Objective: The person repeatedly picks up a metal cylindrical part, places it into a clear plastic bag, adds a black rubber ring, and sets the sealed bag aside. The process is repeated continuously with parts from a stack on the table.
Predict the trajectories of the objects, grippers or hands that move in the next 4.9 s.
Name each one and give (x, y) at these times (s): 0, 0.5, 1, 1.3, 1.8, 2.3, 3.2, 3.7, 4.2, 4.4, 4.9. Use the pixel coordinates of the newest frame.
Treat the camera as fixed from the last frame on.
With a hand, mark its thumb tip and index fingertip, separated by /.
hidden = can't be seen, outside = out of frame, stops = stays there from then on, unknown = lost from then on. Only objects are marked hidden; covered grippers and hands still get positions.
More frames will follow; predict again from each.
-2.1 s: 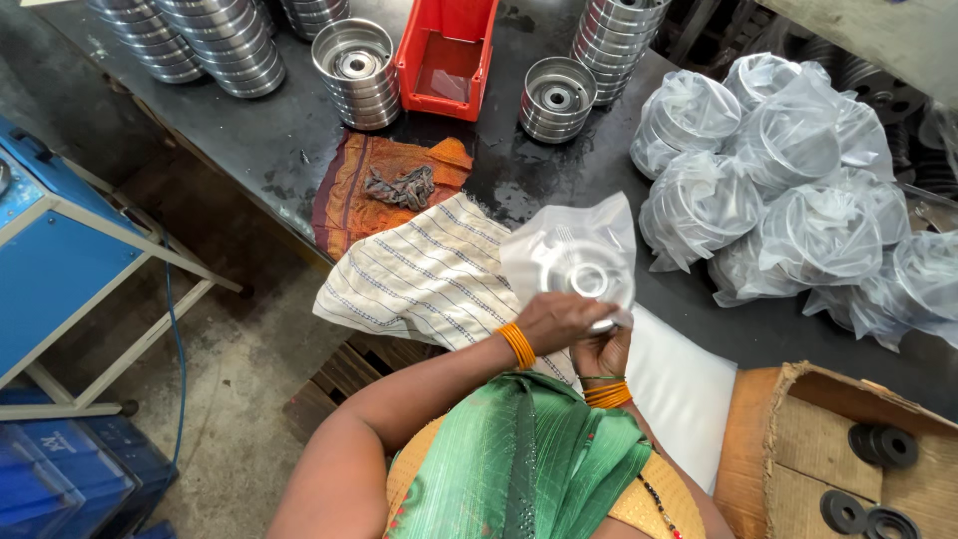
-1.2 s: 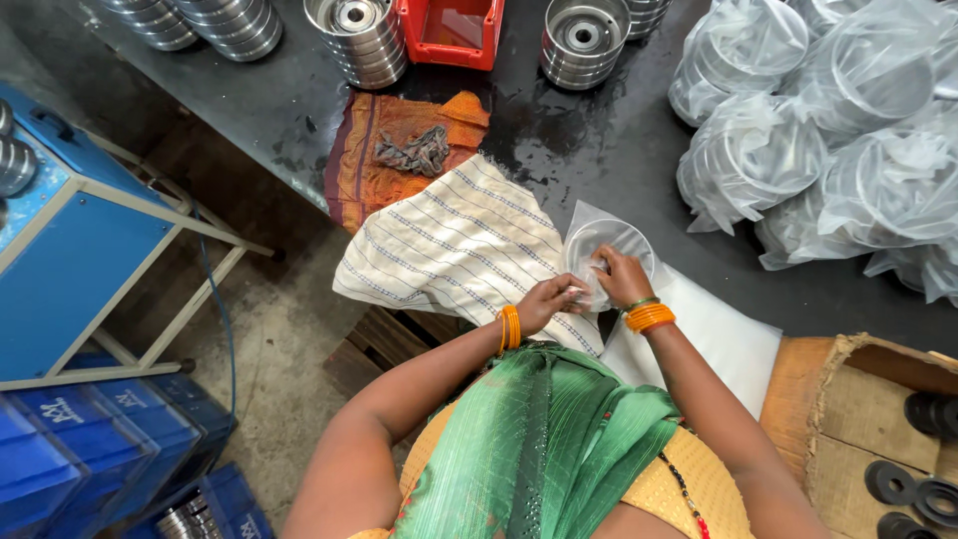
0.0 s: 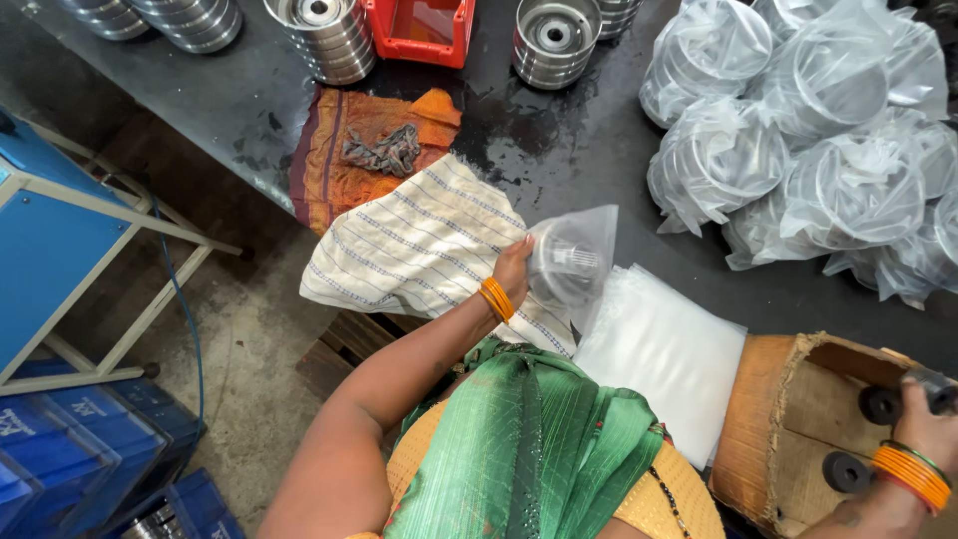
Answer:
round steel pulley: (566, 262) (556, 269) (556, 282) (553, 276) hidden hidden (563, 306) outside outside (956, 129) (956, 129)
clear plastic bag: (576, 262) (567, 270) (571, 261) (572, 253) (589, 239) (579, 232) (564, 297) outside (956, 105) (954, 122) (954, 122)
black rubber ring: (937, 392) (676, 282) (555, 272) (549, 270) hidden hidden (561, 329) outside hidden hidden hidden
black rubber ring: (924, 388) (662, 290) (679, 286) stops
clear plastic bag: hidden hidden hidden hidden hidden hidden hidden hidden hidden (671, 340) (668, 362)
left hand: (532, 235)/(543, 241) (515, 258)/(515, 242) (554, 290)/(550, 250) (550, 288)/(551, 256) (603, 268)/(608, 253) (594, 286)/(587, 268) (519, 306)/(534, 266) (530, 291)/(531, 259) (536, 285)/(535, 260) (535, 284)/(534, 262) (526, 298)/(529, 277)
right hand: (897, 373)/(949, 380) (655, 293)/(684, 259) (548, 293)/(556, 249) (531, 259)/(537, 218) (515, 264)/(510, 243) (516, 268)/(513, 256) (565, 316)/(594, 287) outside outside (742, 280)/(746, 278) (617, 375)/(633, 356)

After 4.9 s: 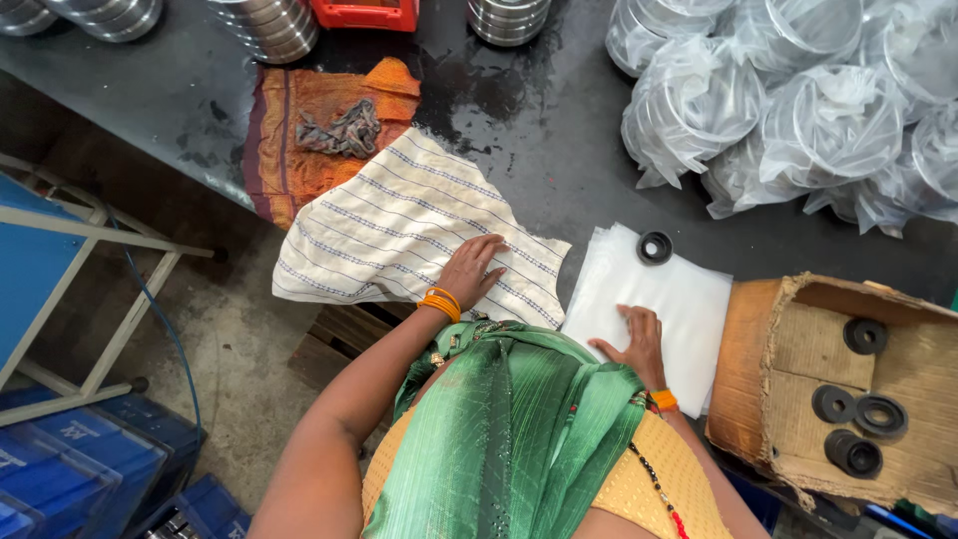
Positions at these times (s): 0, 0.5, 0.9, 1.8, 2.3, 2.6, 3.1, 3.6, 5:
clear plastic bag: (651, 314) (694, 262) (570, 231) (533, 177) (307, 48) (389, 116) (471, 164) (522, 189) (569, 211)
round steel pulley: (509, 6) (509, 6) (509, 6) (509, 6) outside outside (649, 198) (570, 250) (562, 210)
left hand: (504, 267)/(504, 244) (562, 276)/(566, 258) (533, 234)/(546, 236) (475, 173)/(472, 156) (299, 141)/(297, 125) (454, 147)/(456, 126) (523, 199)/(521, 188) (572, 225)/(582, 190) (534, 253)/(538, 261)
right hand: (602, 331)/(617, 310) (686, 302)/(688, 292) (666, 263)/(702, 231) (548, 229)/(560, 225) (510, 17)/outside (551, 5)/outside (698, 223)/(686, 196) (584, 258)/(591, 242) (565, 218)/(562, 205)

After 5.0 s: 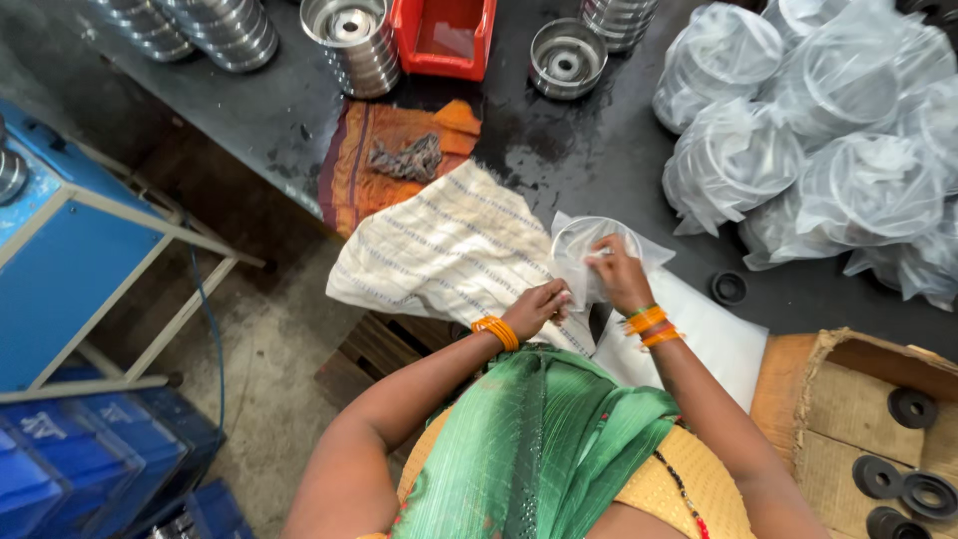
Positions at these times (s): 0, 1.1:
clear plastic bag: (602, 255) (582, 257)
round steel pulley: (596, 258) (576, 253)
left hand: (565, 292)/(569, 301) (550, 231)/(557, 236)
right hand: (598, 263)/(596, 251) (726, 275)/(740, 271)

